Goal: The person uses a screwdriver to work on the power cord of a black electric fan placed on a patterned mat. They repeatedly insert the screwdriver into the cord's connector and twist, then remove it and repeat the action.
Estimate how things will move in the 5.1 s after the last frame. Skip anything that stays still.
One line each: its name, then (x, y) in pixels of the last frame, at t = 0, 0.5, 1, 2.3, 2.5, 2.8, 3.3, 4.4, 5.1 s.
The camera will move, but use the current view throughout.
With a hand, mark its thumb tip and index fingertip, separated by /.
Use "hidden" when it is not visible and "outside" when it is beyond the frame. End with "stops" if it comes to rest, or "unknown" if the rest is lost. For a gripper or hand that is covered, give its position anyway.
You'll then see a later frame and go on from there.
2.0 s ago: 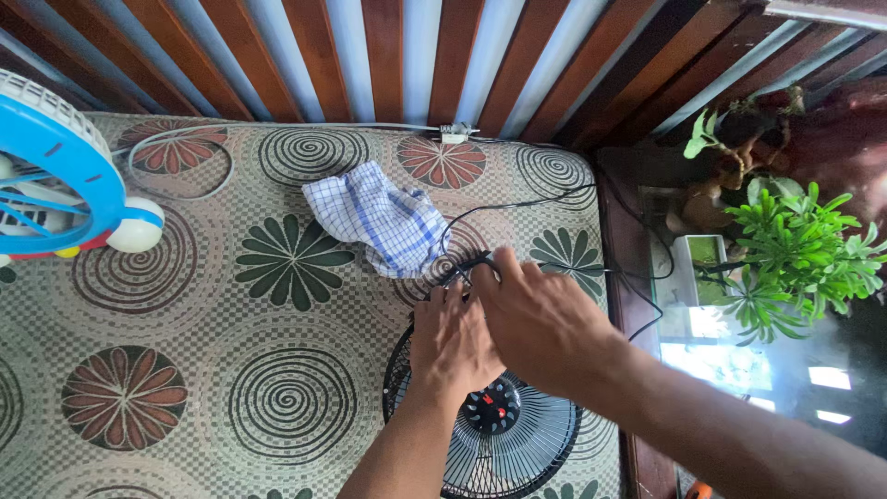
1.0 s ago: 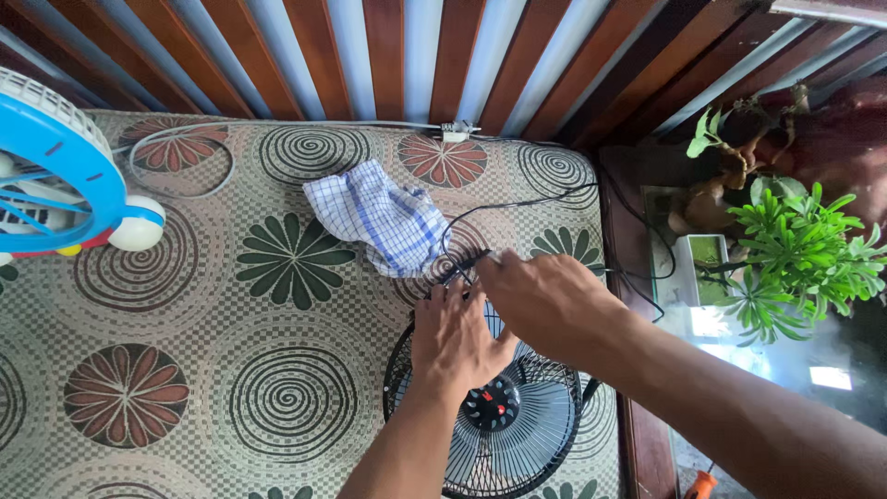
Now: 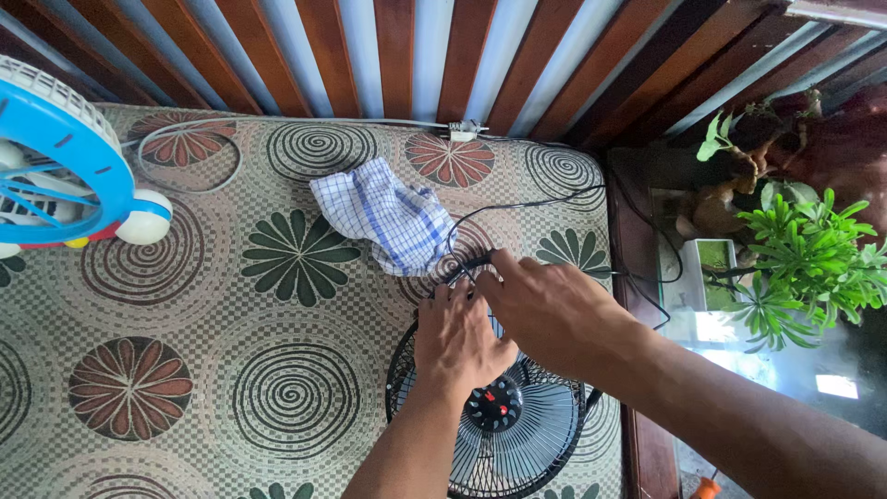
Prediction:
left hand: (515, 333)/(477, 287) (524, 313)/(479, 280) (520, 319)/(481, 273) (515, 324)/(481, 280) (514, 326)/(476, 288) (505, 329)/(477, 283) (524, 335)/(481, 274) (511, 335)/(476, 277) (526, 353)/(495, 271)
right hand: (513, 312)/(491, 276) (517, 307)/(495, 277) (521, 306)/(504, 270) (522, 311)/(501, 277) (519, 321)/(502, 285) (507, 330)/(513, 301) (502, 308)/(526, 290) (517, 314)/(516, 279) (498, 324)/(500, 296)

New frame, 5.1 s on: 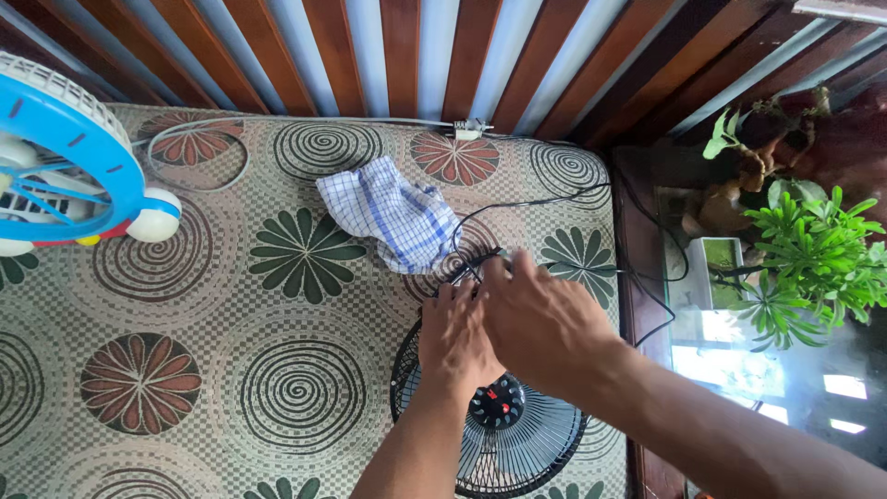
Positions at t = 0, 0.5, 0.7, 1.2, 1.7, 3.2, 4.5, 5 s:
left hand: (533, 352)/(502, 269) (526, 323)/(490, 289) (520, 333)/(484, 289) (532, 333)/(485, 281) (527, 323)/(489, 285) (528, 315)/(490, 272) (524, 330)/(485, 281) (513, 325)/(487, 293)
right hand: (505, 322)/(507, 295) (530, 308)/(519, 285) (525, 327)/(502, 292) (527, 317)/(514, 270) (511, 300)/(523, 264) (526, 300)/(519, 261) (530, 321)/(524, 299) (518, 317)/(500, 282)

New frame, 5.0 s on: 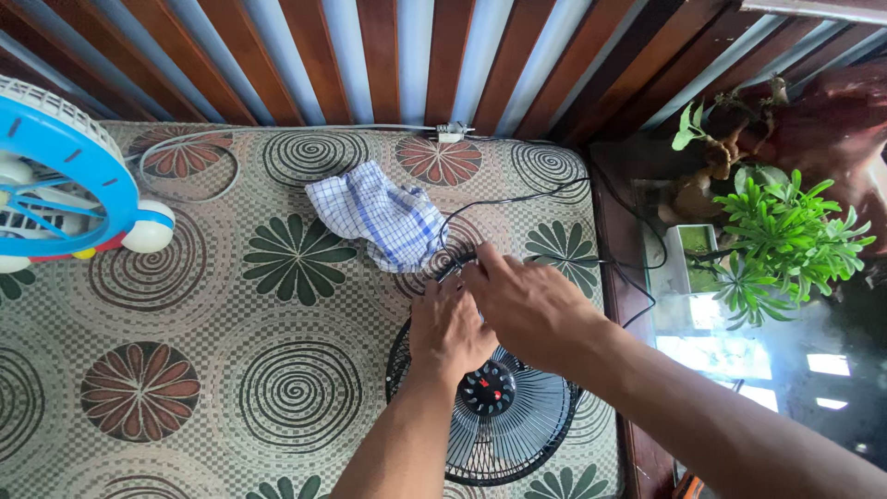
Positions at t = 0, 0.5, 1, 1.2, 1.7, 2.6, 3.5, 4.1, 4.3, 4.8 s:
left hand: (497, 316)/(471, 287) (509, 316)/(472, 260) (498, 326)/(465, 297) (508, 327)/(465, 291) (498, 340)/(465, 298) (497, 332)/(464, 281) (500, 332)/(467, 287) (498, 334)/(462, 291) (491, 337)/(468, 288) (492, 347)/(469, 276)
right hand: (499, 307)/(481, 274) (500, 312)/(494, 280) (510, 319)/(484, 271) (508, 314)/(495, 270) (504, 325)/(491, 287) (497, 306)/(490, 265) (505, 317)/(500, 277) (494, 317)/(488, 272) (489, 318)/(491, 275) (501, 328)/(497, 288)

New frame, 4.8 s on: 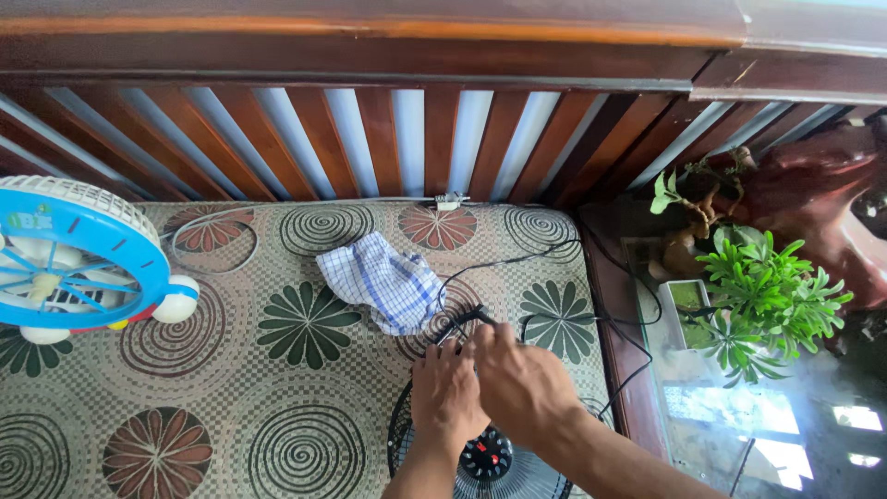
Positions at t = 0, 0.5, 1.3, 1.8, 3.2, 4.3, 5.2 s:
black electric fan: (482, 445) (482, 449) (483, 441) (479, 442) (524, 398) (524, 398) (499, 435)
black-handled screwdriver: hidden hidden (460, 332) (463, 334) outside outside outside
left hand: (493, 400)/(469, 331) (495, 389)/(468, 339) (491, 383)/(469, 343) (493, 383)/(471, 335) (682, 457)/(694, 450) (703, 430)/(700, 425) (445, 329)/(440, 319)
right hand: (497, 383)/(492, 344) (508, 394)/(490, 343) (493, 369)/(477, 323) (499, 369)/(510, 346) outside outside outside

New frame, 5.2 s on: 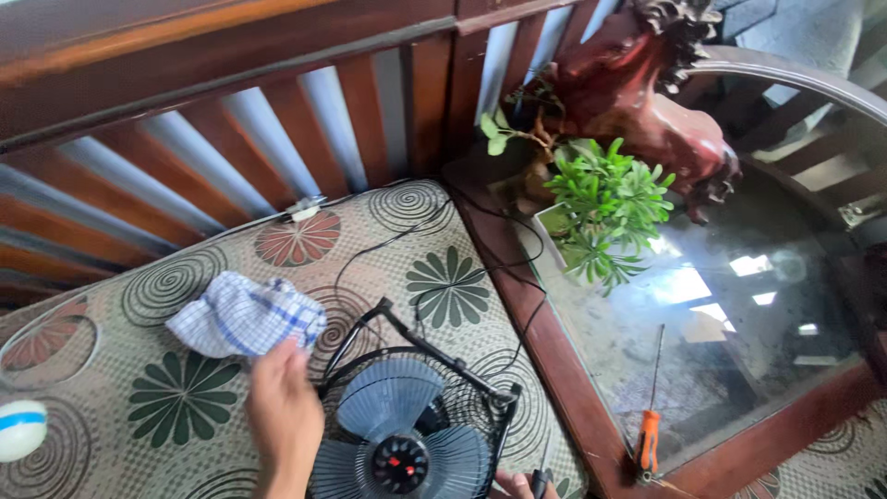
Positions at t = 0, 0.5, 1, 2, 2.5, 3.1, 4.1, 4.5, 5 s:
black electric fan: (407, 437) (399, 451) (371, 460) (355, 438) (356, 447) (356, 448) (360, 442) stops
black-handled screwdriver: (539, 484) (550, 430) (373, 333) (464, 374) (460, 374) (468, 383) (471, 386) (502, 397) (489, 369)
left hand: (301, 359)/(295, 350) (311, 377)/(310, 387) (293, 456)/(297, 460) (433, 364)/(434, 360) (432, 371)/(439, 371) (430, 382)/(448, 381) (436, 377)/(445, 377) (426, 385)/(426, 389) (414, 372)/(421, 378)
right hand: (515, 462)/(516, 467) (523, 428)/(520, 436) (352, 341)/(369, 338) (446, 385)/(465, 385) (445, 386)/(462, 390) (444, 392)/(455, 403) (441, 392)/(451, 402) (504, 422)/(504, 387) (475, 382)/(485, 362)

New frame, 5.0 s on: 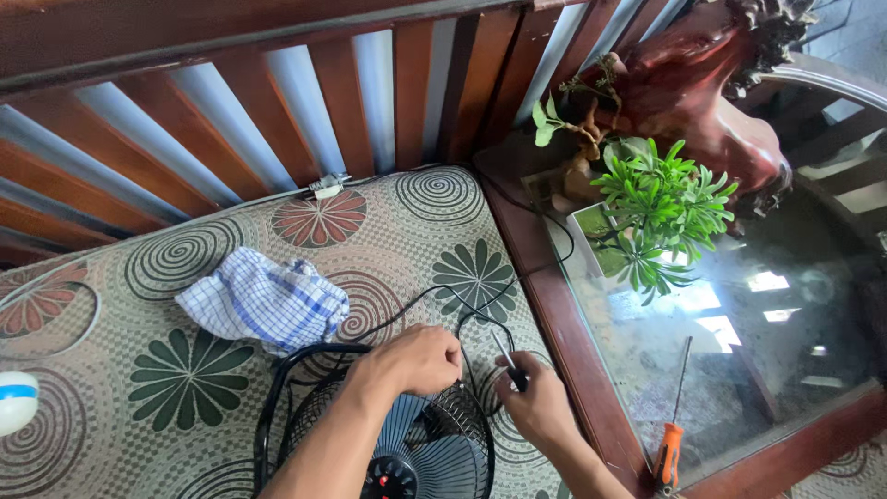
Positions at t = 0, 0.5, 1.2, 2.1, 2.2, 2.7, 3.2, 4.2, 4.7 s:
black-handled screwdriver: (514, 370) (573, 386) (521, 386) (497, 366) (496, 366) (502, 376) (514, 395) (501, 409) (486, 401)
left hand: (442, 369)/(448, 375) (447, 369)/(454, 373) (444, 364)/(451, 375) (461, 381)/(461, 365) (460, 381)/(459, 370) (458, 378)/(461, 373) (455, 373)/(465, 374) stops
right hand: (499, 382)/(510, 362) (537, 381)/(538, 375) (516, 393)/(518, 380) (465, 376)/(473, 371) (464, 376)/(472, 370) (468, 380)/(474, 369) (513, 412)/(511, 374) (505, 425)/(497, 392) (499, 421)/(486, 391)

